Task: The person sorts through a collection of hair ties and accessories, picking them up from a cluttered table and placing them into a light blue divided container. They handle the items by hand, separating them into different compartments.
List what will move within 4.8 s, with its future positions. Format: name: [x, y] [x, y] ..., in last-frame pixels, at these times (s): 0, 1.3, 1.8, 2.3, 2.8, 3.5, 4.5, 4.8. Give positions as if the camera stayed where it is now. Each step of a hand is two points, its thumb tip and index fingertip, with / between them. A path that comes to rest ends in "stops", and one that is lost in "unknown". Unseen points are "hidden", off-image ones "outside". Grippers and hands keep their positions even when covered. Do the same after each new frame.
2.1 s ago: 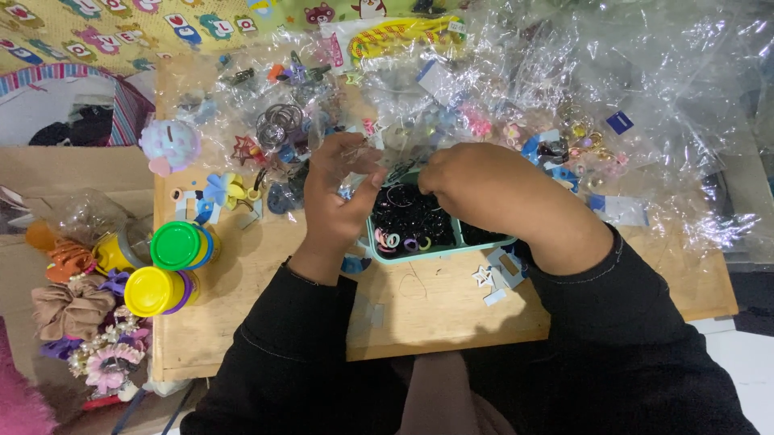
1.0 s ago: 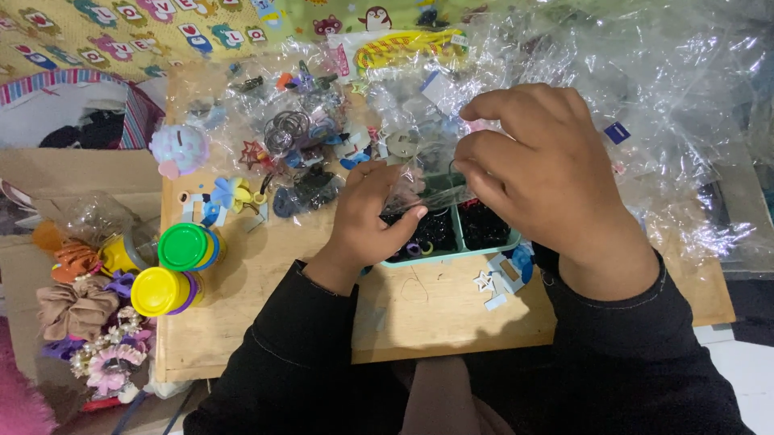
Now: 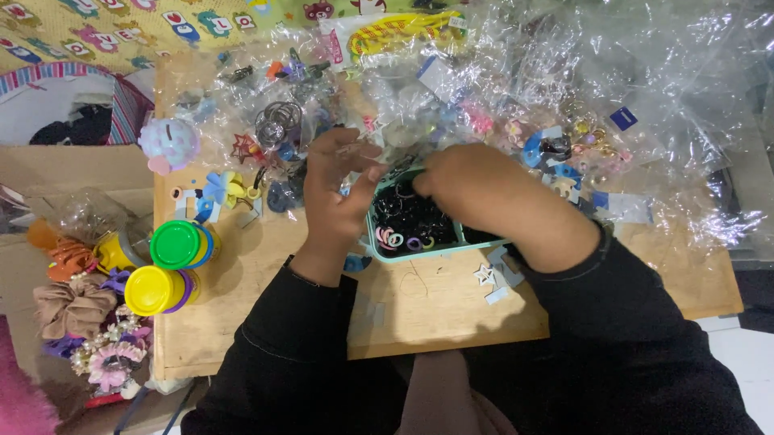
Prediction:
small clear plastic bag: [387, 130] [383, 130] [381, 131] [379, 129] [381, 134] [412, 149] [377, 130] [375, 129]
left hand: [378, 164]/[352, 131] [370, 163]/[343, 130] [373, 165]/[342, 129] [371, 166]/[341, 130] [379, 167]/[359, 134] [410, 193]/[404, 169] [369, 165]/[341, 131] [367, 163]/[338, 132]
right hand: [445, 190]/[439, 196] [450, 192]/[445, 199] [429, 192]/[426, 193] [438, 190]/[435, 194] [437, 181]/[432, 183] [450, 162]/[439, 149] [431, 203]/[425, 206] [413, 211]/[406, 205]

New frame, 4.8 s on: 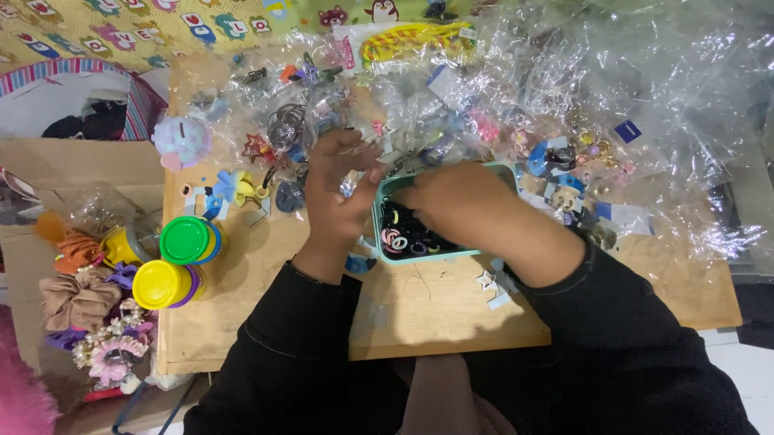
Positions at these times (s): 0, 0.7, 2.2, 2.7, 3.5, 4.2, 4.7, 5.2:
small clear plastic bag: [387, 133] [387, 133] [383, 135] [395, 137] [417, 159] [412, 142] [394, 135] [389, 135]
left hand: [378, 165]/[352, 135] [378, 167]/[352, 135] [376, 168]/[348, 136] [390, 170]/[369, 135] [414, 192]/[410, 166] [404, 179]/[388, 149] [393, 170]/[378, 144] [389, 169]/[369, 139]
right hand: [420, 215]/[413, 208] [431, 221]/[427, 230] [425, 212]/[418, 217] [434, 187]/[433, 192] [449, 165]/[447, 147] [498, 137]/[504, 139] [460, 217]/[466, 215] [443, 223]/[456, 227]

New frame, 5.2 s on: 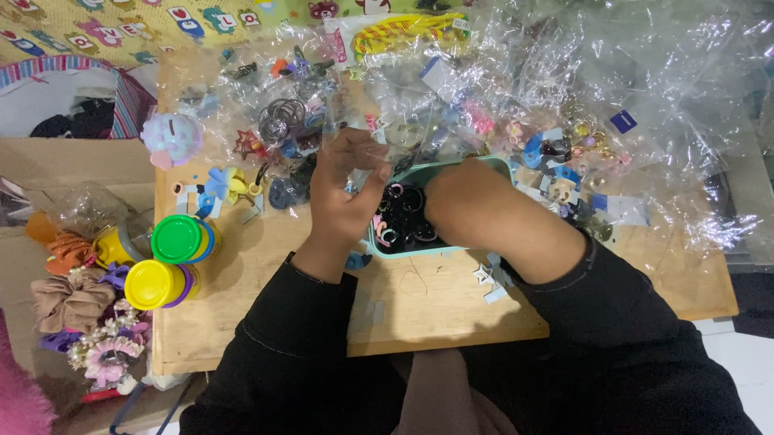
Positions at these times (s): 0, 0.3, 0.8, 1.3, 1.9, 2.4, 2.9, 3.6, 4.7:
left hand: [382, 160]/[361, 129] [386, 164]/[365, 132] [383, 159]/[372, 147] [381, 162]/[373, 153] [381, 159]/[365, 134] [380, 162]/[354, 128] stops
right hand: [439, 215]/[452, 219] [428, 201]/[434, 204] [432, 212]/[429, 216] [412, 229]/[412, 226] [429, 196]/[429, 196] [437, 198]/[428, 196] [435, 190]/[430, 190] [439, 184]/[428, 182] [434, 194]/[431, 198]

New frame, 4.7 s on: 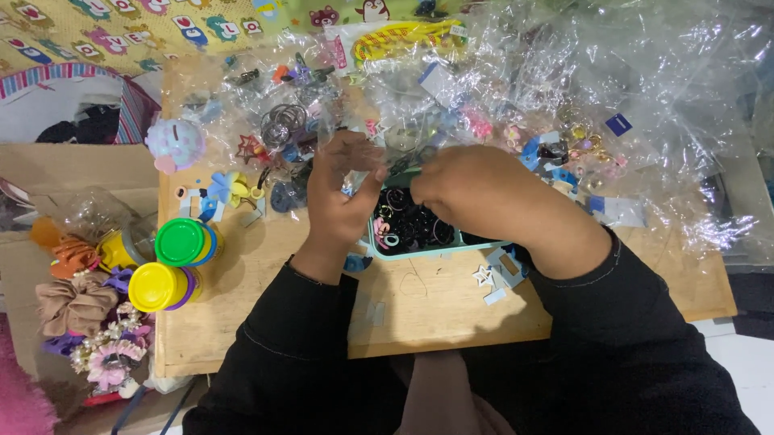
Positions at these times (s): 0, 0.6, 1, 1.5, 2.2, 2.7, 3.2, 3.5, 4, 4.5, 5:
small clear plastic bag: [380, 130] [377, 131] [378, 131] [380, 131] [413, 152] [412, 144] [418, 155] [422, 151] [418, 152] stops
left hand: [381, 164]/[355, 131] [377, 163]/[353, 130] [379, 166]/[353, 134] [380, 167]/[354, 135] [410, 187]/[403, 169] [406, 189]/[396, 170] [410, 188]/[395, 155] [414, 192]/[397, 157] [413, 190]/[394, 157] stops
right hand: [431, 198]/[429, 202] [435, 199]/[435, 199] [440, 195]/[424, 186] [437, 186]/[430, 191] [462, 158]/[449, 161] [491, 170]/[485, 165] [486, 221]/[488, 202] [480, 216]/[474, 203] [486, 235]/[478, 198] [487, 201]/[481, 181] [479, 193]/[479, 184]

